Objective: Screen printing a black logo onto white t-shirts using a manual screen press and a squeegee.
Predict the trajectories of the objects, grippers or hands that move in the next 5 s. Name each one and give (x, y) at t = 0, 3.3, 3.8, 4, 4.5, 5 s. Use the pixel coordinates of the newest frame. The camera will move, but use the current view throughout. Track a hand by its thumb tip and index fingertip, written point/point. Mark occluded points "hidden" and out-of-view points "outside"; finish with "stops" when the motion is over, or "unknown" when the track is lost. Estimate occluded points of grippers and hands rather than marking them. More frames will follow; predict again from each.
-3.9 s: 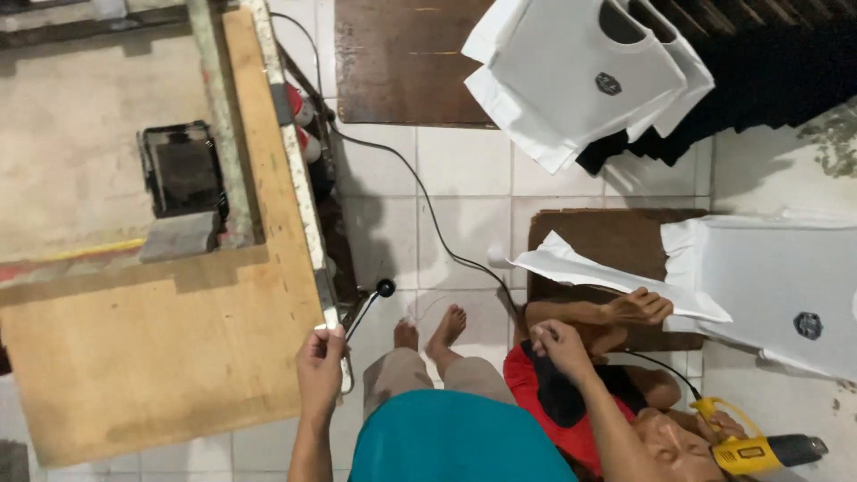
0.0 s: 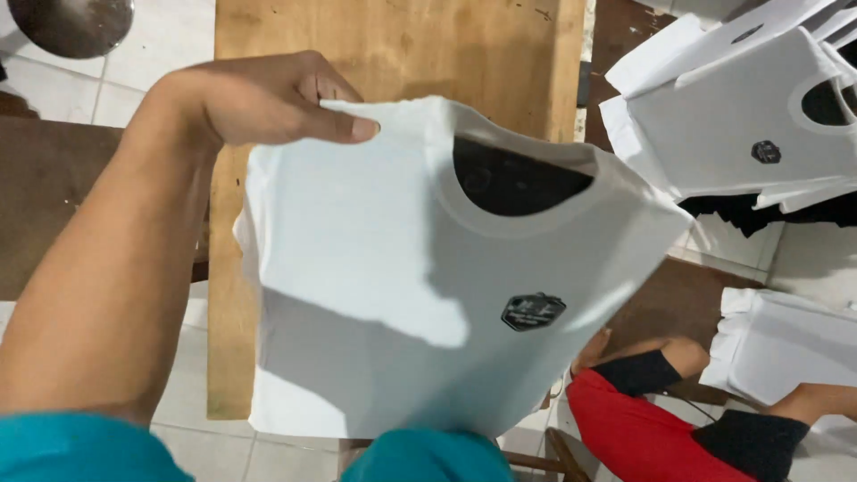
white t-shirt stretched on a board: (428, 281) (398, 171) (398, 168) (410, 144) (410, 144) (386, 277)
wooden screen printing frame: hidden hidden hidden hidden (344, 14) (347, 65)
left hand: (373, 135)/(317, 150) (277, 138)/(269, 133) (236, 149)/(171, 122) (206, 83)/(128, 27) (183, 95)/(189, 90) (202, 160)/(203, 196)

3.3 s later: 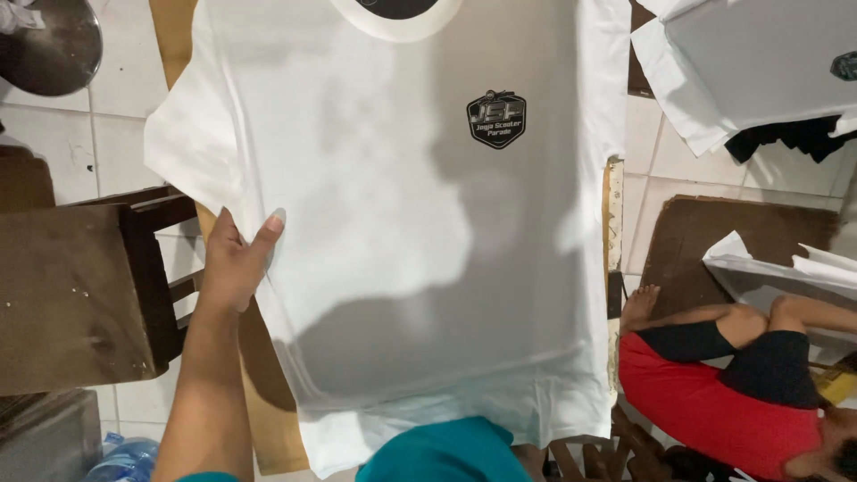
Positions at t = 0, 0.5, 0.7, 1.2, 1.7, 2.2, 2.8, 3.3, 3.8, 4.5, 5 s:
white t-shirt stretched on a board: (415, 214) (415, 212) (425, 218) (425, 218) (420, 322) (412, 329) (405, 335) stops
wooden screen printing frame: hidden hidden hidden (318, 54) (332, 105) (329, 113) (324, 125) (330, 121) (331, 128) (333, 115) (331, 114)
left hand: (276, 217)/(266, 207) (236, 234)/(162, 221) (175, 223)/(65, 196) (156, 230)/(164, 210) (204, 252)/(214, 290) (218, 249)/(218, 293) (209, 262)/(213, 288) (214, 259)/(207, 297) (215, 261)/(219, 290) (222, 252)/(212, 289) (223, 252)/(218, 279)

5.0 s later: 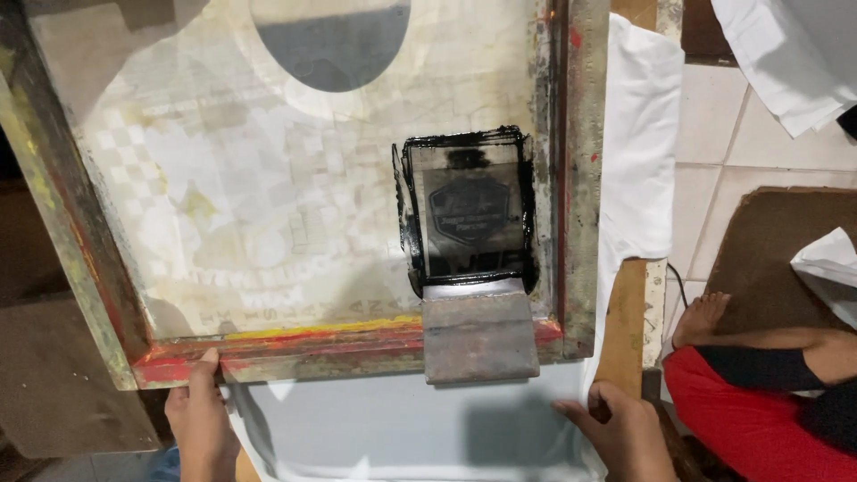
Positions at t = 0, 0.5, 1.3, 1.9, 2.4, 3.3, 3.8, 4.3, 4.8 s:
left hand: (209, 354)/(204, 387) (206, 353)/(216, 371) (204, 348)/(201, 395) (202, 348)/(208, 391) (203, 352)/(205, 394) (296, 401)/(219, 414) (294, 403)/(214, 416) (296, 406)/(224, 415) (298, 404)/(239, 413)
right hand: (562, 408)/(605, 425) (609, 44)/(615, 23) (600, 326)/(593, 314) (593, 326)/(600, 310) (592, 350)/(600, 323) (544, 406)/(603, 436) (548, 410)/(605, 431) (549, 412)/(607, 431) (549, 407)/(585, 421)

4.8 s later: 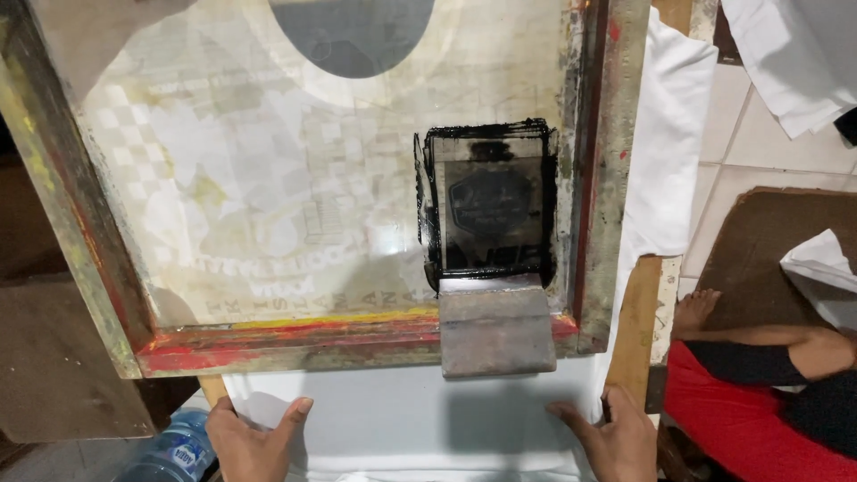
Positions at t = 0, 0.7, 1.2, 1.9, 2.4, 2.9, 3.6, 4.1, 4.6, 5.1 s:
wooden screen printing frame: (335, 158) (335, 158) (335, 158) (335, 158) (335, 158) (332, 166) (334, 176) (338, 173) stops
left hand: (304, 394)/(243, 402) (303, 395)/(242, 396) (301, 393)/(242, 400) (306, 393)/(258, 401) (293, 391)/(215, 396) (196, 345)/(208, 358) (198, 349)/(209, 362) (196, 346)/(213, 358) (190, 351)/(208, 369) (191, 350)/(208, 369)
right hand: (555, 401)/(589, 415) (553, 398)/(601, 421) (555, 402)/(608, 421) (553, 396)/(605, 421) (575, 407)/(605, 409) (631, 198)/(632, 174) (621, 192)/(629, 181) stops

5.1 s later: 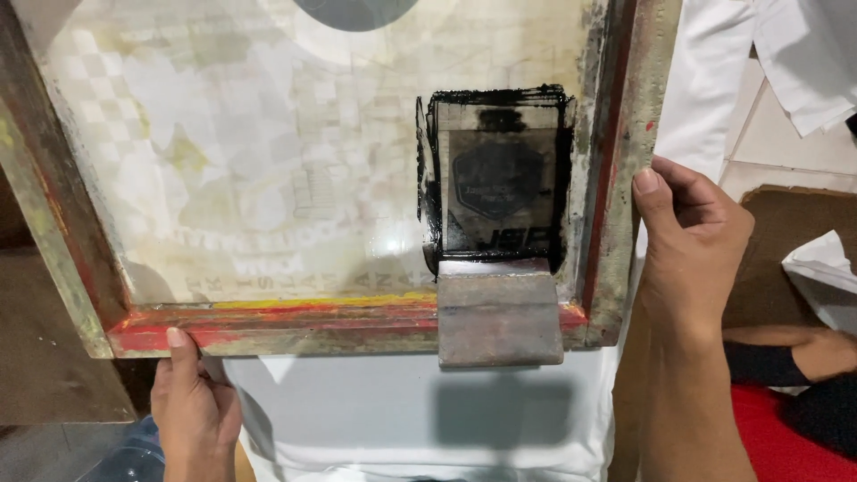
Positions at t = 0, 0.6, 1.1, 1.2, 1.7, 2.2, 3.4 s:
wooden screen printing frame: (335, 145) (328, 143) (310, 168) (308, 174) (296, 178) (293, 178) (284, 189)
small grey squeegee: (498, 316) (498, 316) (487, 264) (493, 279) (488, 291) (490, 304) (494, 309)
left hand: (170, 334)/(189, 354) (174, 331)/(194, 350) (183, 327)/(192, 357) (182, 328)/(192, 354) (182, 328)/(190, 352) (183, 328)/(192, 351) (177, 331)/(180, 328)
right hand: (641, 173)/(648, 163) (585, 276)/(637, 212) (514, 283)/(500, 258) (523, 302)/(504, 278) (499, 301)/(480, 281) (517, 311)/(488, 292) (520, 314)/(490, 297)

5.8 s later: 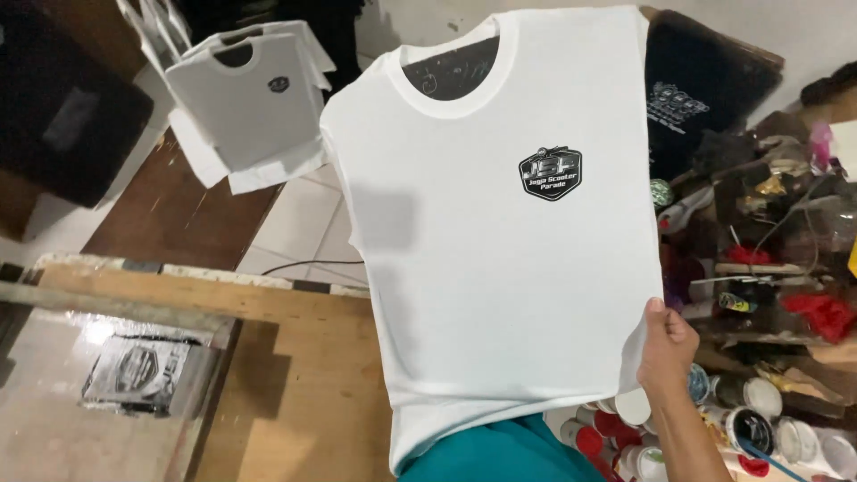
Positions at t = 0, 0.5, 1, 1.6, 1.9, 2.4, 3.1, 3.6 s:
white t-shirt stretched on a board: (502, 221) (501, 148) (419, 83) (373, 81) (322, 88) (252, 42) (194, 66) (223, 94)
right hand: (655, 301)/(655, 335) (657, 261)/(644, 282) (596, 132)/(592, 155) (562, 80)/(551, 99) outside outside (205, 5)/outside (225, 80)/(222, 74)

